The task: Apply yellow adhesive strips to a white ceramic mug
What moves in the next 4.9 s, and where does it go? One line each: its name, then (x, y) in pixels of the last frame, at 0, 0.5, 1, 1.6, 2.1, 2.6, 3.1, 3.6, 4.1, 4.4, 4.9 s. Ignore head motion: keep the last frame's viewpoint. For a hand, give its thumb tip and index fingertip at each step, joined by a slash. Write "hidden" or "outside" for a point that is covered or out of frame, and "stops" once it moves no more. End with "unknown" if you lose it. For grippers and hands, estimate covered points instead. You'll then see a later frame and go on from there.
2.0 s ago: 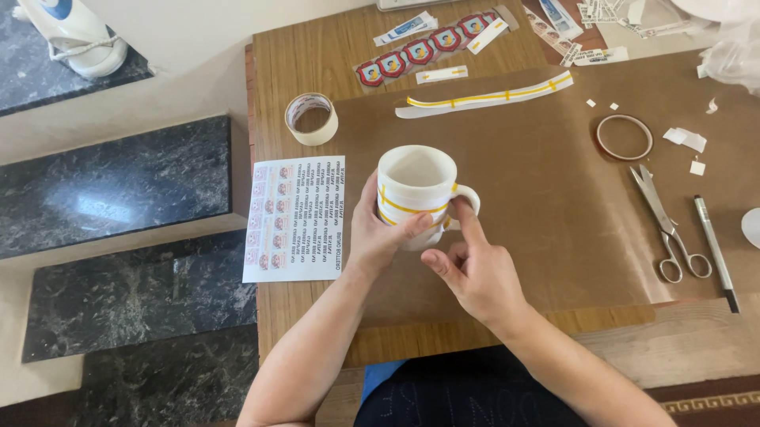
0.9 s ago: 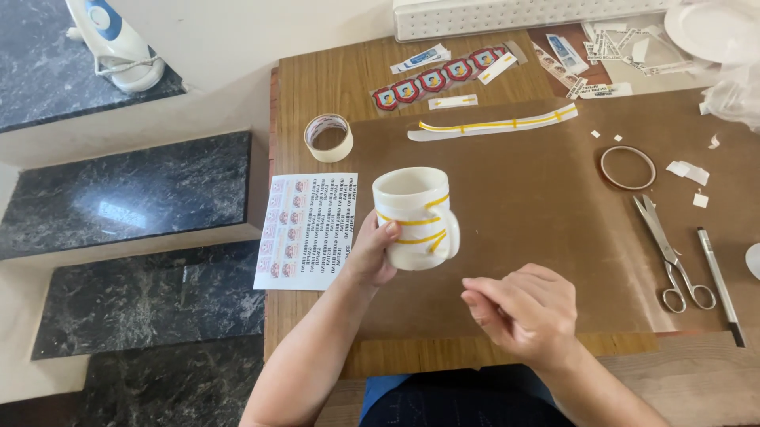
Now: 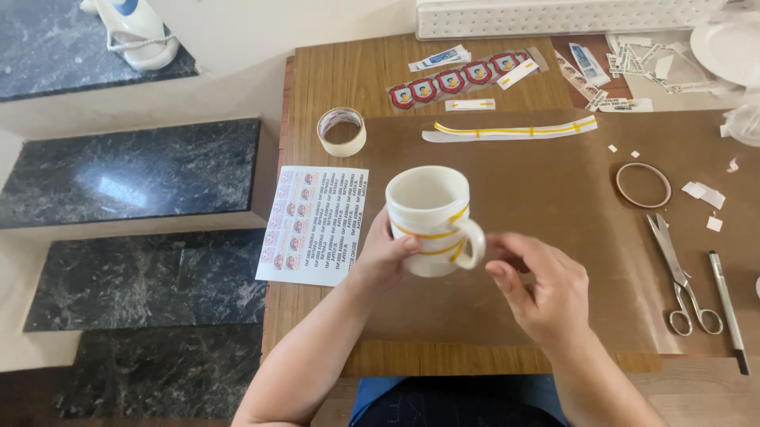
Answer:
white ceramic mug with yellow strips: (430, 219) (421, 203) (422, 204) (422, 206) (416, 204) (418, 203) (418, 218) (394, 241) (420, 212) (431, 198) (484, 195)
left hand: (422, 243)/(427, 194) (437, 224)/(397, 172) (442, 228)/(398, 173) (441, 225)/(396, 171) (444, 227)/(396, 172) (434, 229)/(395, 168) (414, 261)/(389, 165) (389, 258)/(405, 174) (408, 244)/(413, 180) (437, 249)/(395, 166) (448, 270)/(405, 170)
right hand: (487, 259)/(491, 240) (468, 202)/(473, 180) (467, 201)/(466, 188) (480, 196)/(481, 175) (465, 210)/(457, 199) (502, 194)/(489, 180) (516, 216)/(506, 208) (464, 283)/(463, 278) (467, 253)/(470, 232) (488, 180)/(478, 188) (505, 166)/(492, 164)

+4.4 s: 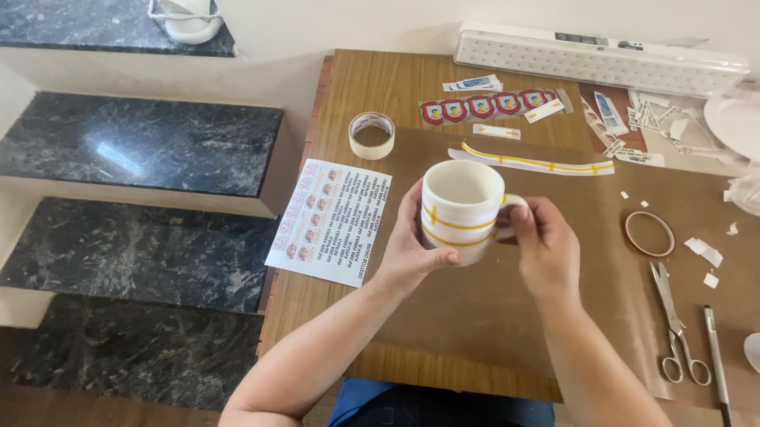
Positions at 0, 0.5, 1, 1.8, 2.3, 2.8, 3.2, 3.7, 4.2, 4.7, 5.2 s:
white ceramic mug with yellow strips: (462, 211) (509, 217) (514, 232) (528, 239) (540, 243) (567, 254) (562, 260) (559, 261) (556, 261) (547, 259) (499, 221)
left hand: (464, 260)/(429, 176) (477, 282)/(442, 181) (491, 276)/(469, 199) (496, 291)/(469, 206) (501, 298)/(485, 225) (477, 240)/(472, 224) (485, 241)/(479, 230) (484, 238)/(479, 231) (485, 237)/(480, 230) (467, 233)/(463, 217) (438, 217)/(439, 183)
right hand: (521, 203)/(507, 209) (534, 193)/(521, 189) (528, 189)/(513, 186) (540, 228)/(528, 226) (539, 228)/(525, 227) (538, 230)/(524, 231) (535, 230)/(521, 231) (539, 236)/(523, 237) (542, 241)/(525, 242) (548, 204)/(526, 206) (553, 198)/(530, 200)

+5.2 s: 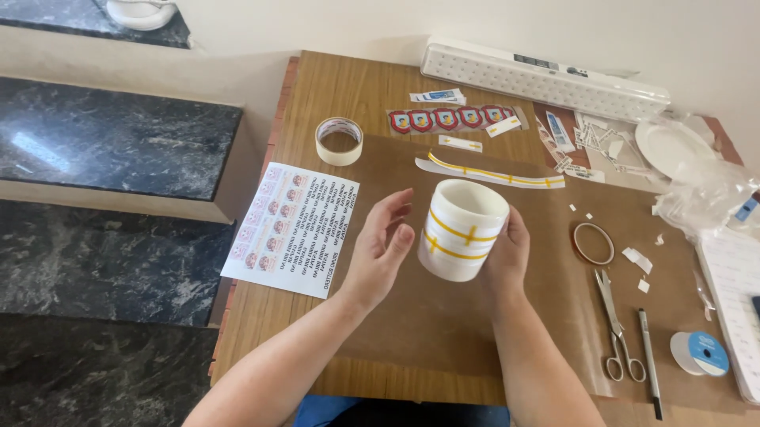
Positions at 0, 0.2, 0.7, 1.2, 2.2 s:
white ceramic mug with yellow strips: (463, 230) (448, 222) (421, 224) stops
left hand: (410, 227)/(409, 192) (440, 259)/(408, 191) (436, 253)/(396, 192) (432, 253)/(393, 194) (433, 259)/(398, 196)
right hand: (514, 209)/(492, 210) (499, 210)/(484, 207) (464, 215)/(451, 212) stops

